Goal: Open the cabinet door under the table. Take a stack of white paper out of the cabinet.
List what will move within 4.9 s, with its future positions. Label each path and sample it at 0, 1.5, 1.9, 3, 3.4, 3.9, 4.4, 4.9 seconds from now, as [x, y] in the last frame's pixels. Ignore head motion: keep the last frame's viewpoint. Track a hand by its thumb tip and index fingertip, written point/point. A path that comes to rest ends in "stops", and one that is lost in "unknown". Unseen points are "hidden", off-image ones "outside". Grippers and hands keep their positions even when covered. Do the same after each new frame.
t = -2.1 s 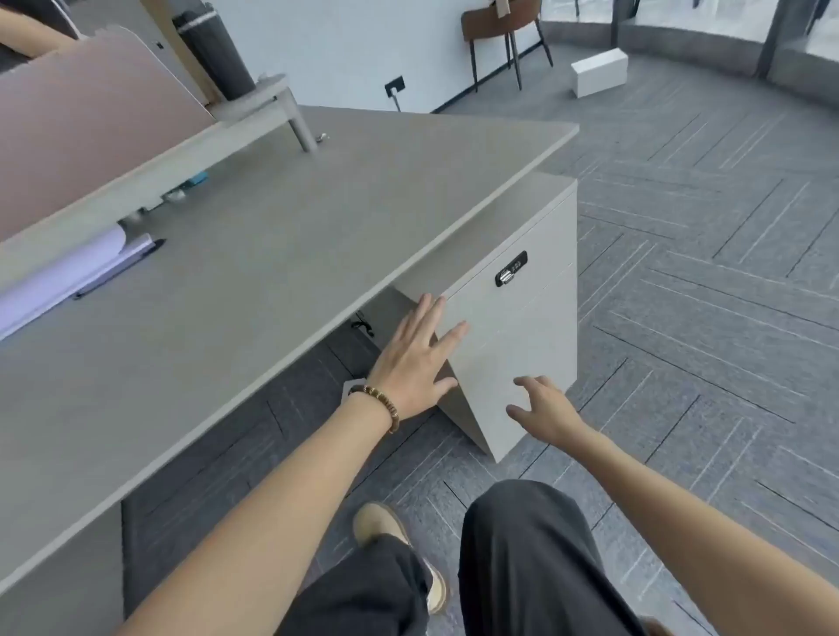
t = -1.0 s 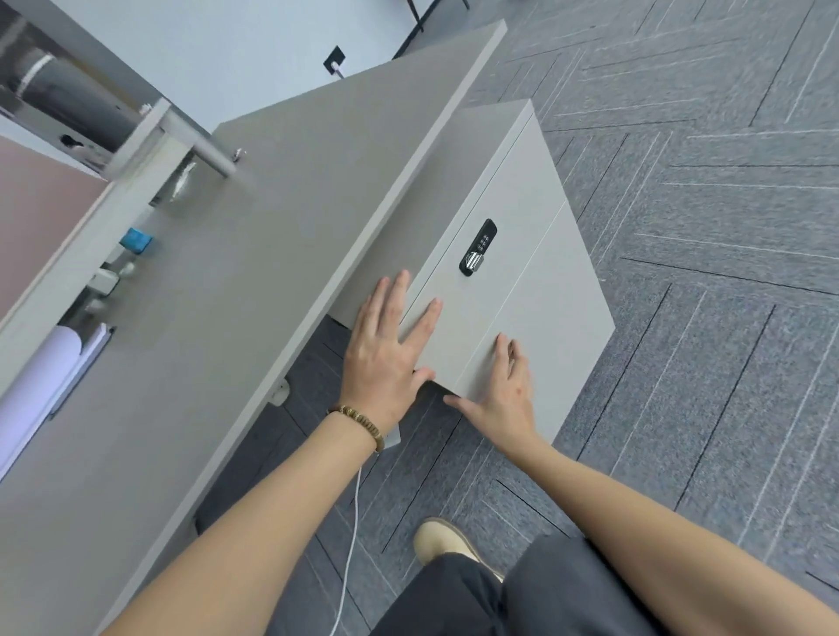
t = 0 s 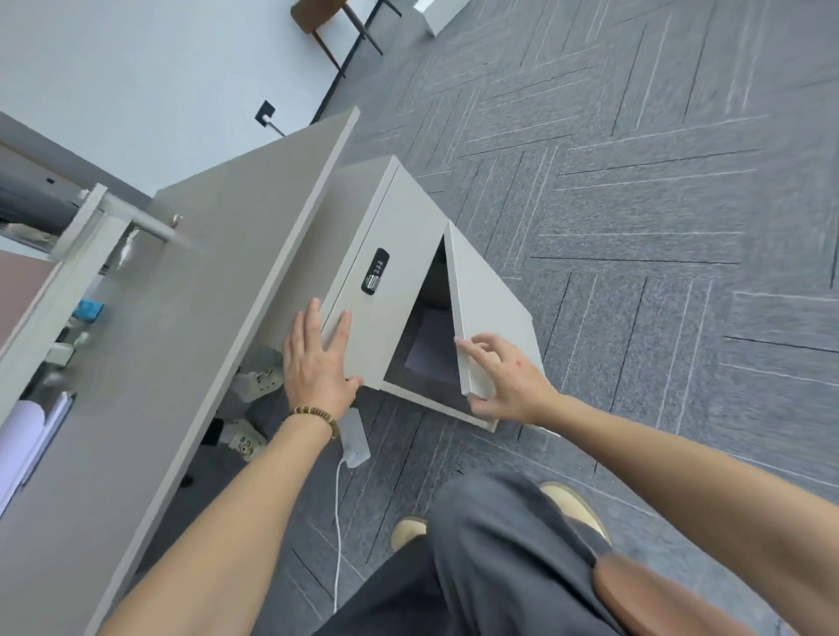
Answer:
grey cabinet door: [492, 319] [566, 272] [574, 250] stops
stack of white paper: [434, 348] [434, 348] [434, 348] [453, 341] [476, 359] [478, 363] [494, 367] [476, 366]
left hand: [363, 377]/[340, 307] [448, 353]/[420, 324] [474, 361]/[448, 347] [497, 373]/[462, 379] [526, 401]/[486, 401] [510, 406]/[482, 415] [515, 400]/[511, 401] [487, 404]/[482, 394]
right hand: [470, 399]/[460, 344] [518, 290]/[528, 266] [490, 336]/[500, 317] [492, 352]/[499, 322] [520, 374]/[530, 347] [511, 362]/[528, 359] [533, 370]/[536, 362] [517, 371]/[522, 358]

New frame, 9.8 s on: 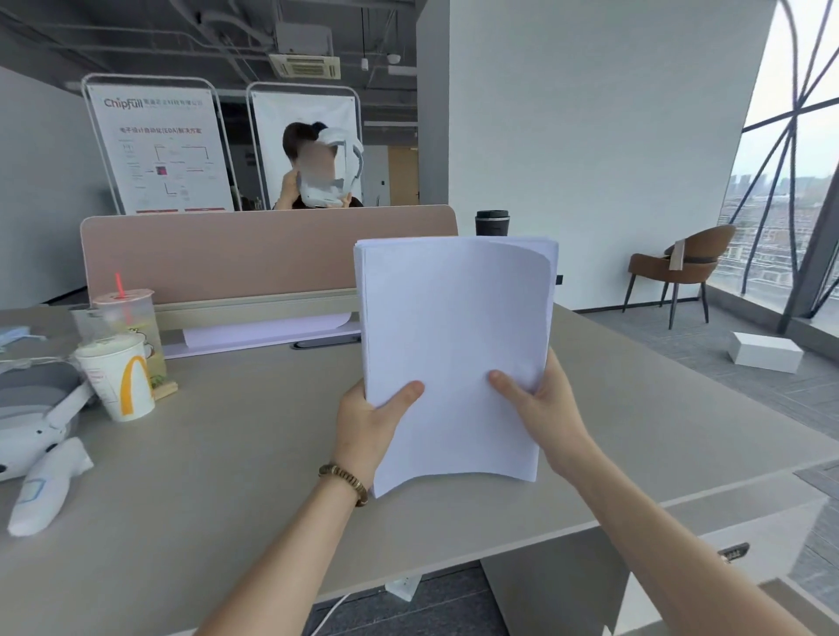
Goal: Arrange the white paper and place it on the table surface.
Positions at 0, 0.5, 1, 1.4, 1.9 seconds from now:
stack of white paper: [455, 359] [452, 363] [508, 357] [562, 371] [575, 362]
left hand: [420, 387]/[412, 379] [424, 442]/[420, 427] [487, 417]/[473, 398] [553, 395]/[529, 383] [561, 368]/[537, 365]
right hand: [492, 374]/[508, 345] [487, 433]/[497, 396] [552, 425]/[561, 406] [612, 397]/[614, 370] [617, 381]/[618, 372]

